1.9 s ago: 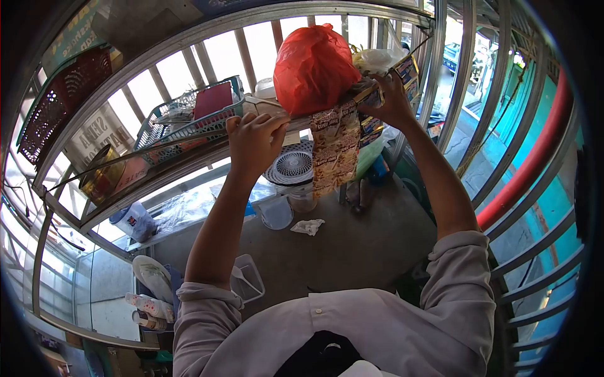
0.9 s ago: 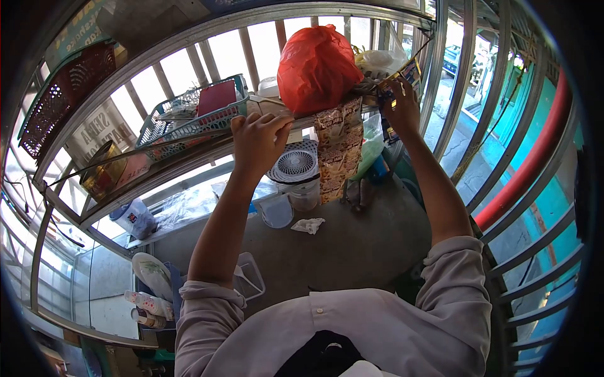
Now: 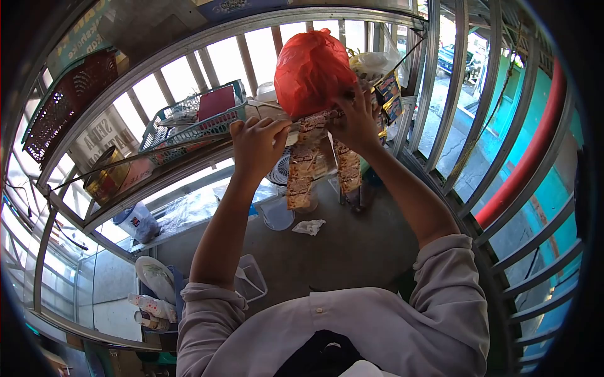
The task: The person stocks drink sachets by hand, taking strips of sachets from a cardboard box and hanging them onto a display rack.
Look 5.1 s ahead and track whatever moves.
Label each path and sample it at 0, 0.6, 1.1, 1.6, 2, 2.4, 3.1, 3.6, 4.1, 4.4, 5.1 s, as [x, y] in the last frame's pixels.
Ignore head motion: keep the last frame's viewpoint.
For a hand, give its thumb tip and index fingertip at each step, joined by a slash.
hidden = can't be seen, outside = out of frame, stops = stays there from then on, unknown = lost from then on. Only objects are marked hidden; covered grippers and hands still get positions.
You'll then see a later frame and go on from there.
brown and orange sachet strip: [303, 162] [322, 158] [318, 149] [323, 148] [323, 148] [323, 148] [323, 148] [323, 148] [323, 148] [323, 148] [325, 143]
brown and orange sachet strip: [346, 156] [380, 138] [377, 122] [383, 130] [378, 131] [377, 127] [370, 124] [376, 127] stops
dark blue and gold sachet strip: [376, 113] hidden hidden [400, 105] [395, 101] [401, 106] [394, 102] stops
dark blue and gold sachet strip: [388, 96] [388, 96] [412, 79] [420, 78] [417, 75] [415, 75] [415, 75] [418, 71] [421, 69] [418, 69] [415, 76]
left hand: [287, 128]/[287, 123] [285, 127]/[286, 121] [309, 123]/[306, 102] [377, 104]/[384, 87] [371, 98]/[379, 86] [371, 97]/[377, 83] [362, 96]/[370, 85] [367, 95]/[374, 84] [368, 96]/[375, 85] [368, 98]/[374, 86] [330, 106]/[323, 103]
right hand: [330, 128]/[337, 99] [364, 103]/[371, 89] [386, 103]/[393, 81] [403, 79]/[397, 67] [407, 84]/[399, 66] [383, 99]/[383, 85] [389, 92]/[388, 79] [402, 86]/[398, 71] [414, 72]/[406, 59] [412, 78]/[403, 63] [408, 84]/[401, 65]

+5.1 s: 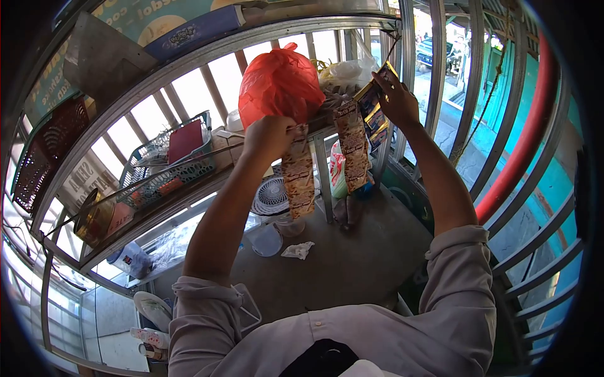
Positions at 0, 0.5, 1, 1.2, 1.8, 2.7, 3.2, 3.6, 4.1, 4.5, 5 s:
brown and orange sachet strip: [298, 172] [331, 162] [324, 166] stops
left hand: [297, 134]/[291, 130] [325, 130]/[317, 124] [242, 314]/[241, 311] [197, 359]/[194, 357] unknown
right hand: [383, 94]/[374, 74] [391, 114]/[388, 88] [293, 259]/[286, 244] [251, 330]/[240, 323] outside unknown

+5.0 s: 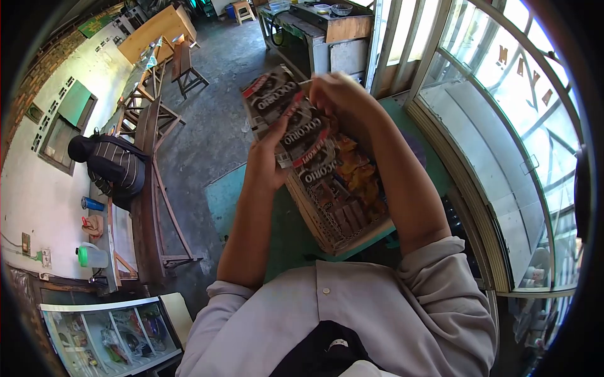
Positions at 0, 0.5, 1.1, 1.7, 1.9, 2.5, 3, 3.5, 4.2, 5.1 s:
dark Cocorio sachet strip: [297, 130] [291, 114] [394, 229] [497, 365] outside hidden hidden hidden hidden hidden
dark Cocorio sachet strip: hidden hidden [496, 211] outside hidden hidden hidden hidden hidden hidden
left hand: [285, 118]/[291, 107] [289, 119]/[282, 109] [356, 211]/[376, 181] [490, 356]/[495, 350] outside unknown
right hand: [308, 87]/[309, 95] [316, 152]/[317, 148] [505, 163]/[500, 168] [503, 370]/[503, 366] outside unknown

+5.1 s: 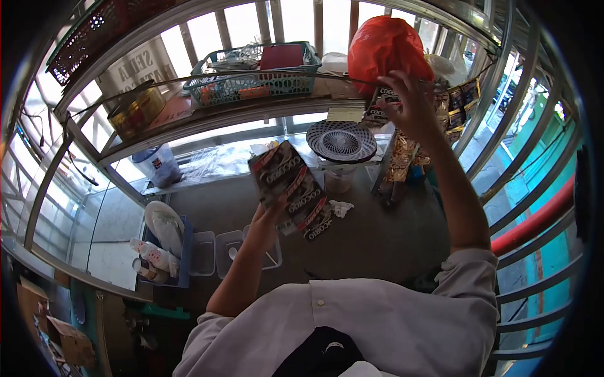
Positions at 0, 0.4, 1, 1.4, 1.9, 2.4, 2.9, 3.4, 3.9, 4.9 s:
dark Cocorio sachet strip: [291, 190] [320, 168] [360, 112] [376, 86] [390, 131] [365, 129] [340, 144] stops
left hand: [278, 196]/[284, 187] [297, 179]/[301, 162] [348, 165]/[337, 127] [337, 192]/[335, 164] [318, 207]/[314, 180] [285, 255]/[285, 234] [199, 330]/[197, 312] outside [105, 372]/[102, 369] [72, 361]/[71, 358]
right hand: [377, 105]/[387, 81] [341, 171]/[345, 162] [378, 66]/[383, 56] [359, 72]/[362, 60] [375, 120]/[375, 105] [348, 114]/[356, 86] [195, 243]/[185, 215] [114, 342]/[105, 336] [79, 325]/[74, 322] [71, 342]/[68, 341]

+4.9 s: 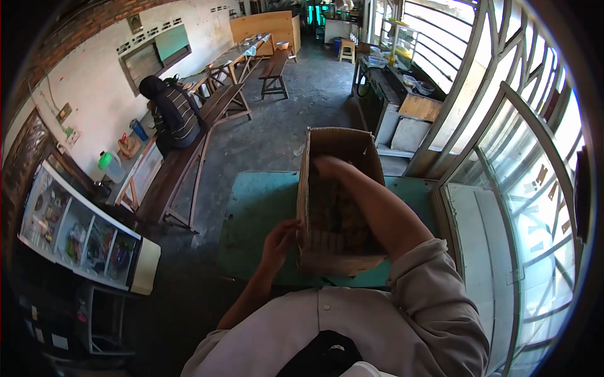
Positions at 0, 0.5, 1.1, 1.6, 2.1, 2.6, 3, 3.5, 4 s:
green guava sachet strip: hidden hidden [343, 109] [265, 145] [269, 152] [287, 189] outside hidden hidden
pale green sachet strip: hidden [326, 185] [326, 185] [326, 185] [325, 211] [386, 201] outside hidden hidden
yellow and green sachet strips: hidden hidden [359, 137] [280, 167] [269, 176] [284, 227] outside hidden hidden
left hand: [293, 230]/[297, 220] [299, 175]/[306, 168] [304, 163]/[301, 144] [268, 142]/[272, 129] [264, 152]/[267, 139] [277, 193]/[286, 159] outside/[468, 362] unknown
right hand: [317, 181]/[311, 165] [319, 181]/[312, 164] [375, 82]/[377, 77] [317, 125]/[311, 129] [330, 203]/[324, 190] [403, 203]/[400, 193] outside unknown

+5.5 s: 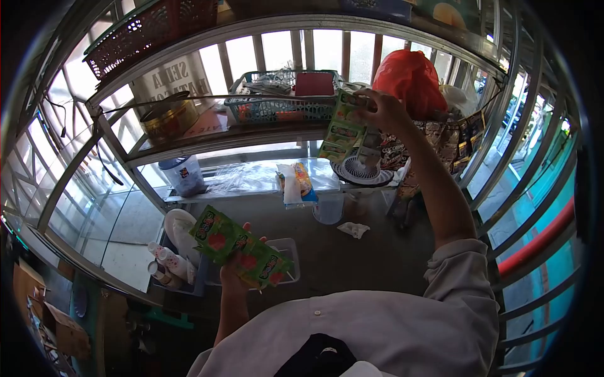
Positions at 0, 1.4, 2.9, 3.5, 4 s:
green guava sachet strip: [241, 247] [303, 203] [316, 102] [324, 106] [318, 111]
pale green sachet strip: [344, 127] [347, 150] stops
yellow and green sachet strips: [241, 269] [284, 220] [229, 216] [231, 220] [232, 221]
left hand: [237, 251]/[239, 227] [298, 210]/[302, 197] [224, 213]/[227, 205] [225, 216]/[228, 209] [227, 218]/[229, 210]
right hand: [356, 115]/[359, 97] [309, 189]/[311, 180] [321, 101]/[328, 74] [325, 130]/[318, 108] [329, 107]/[325, 99]

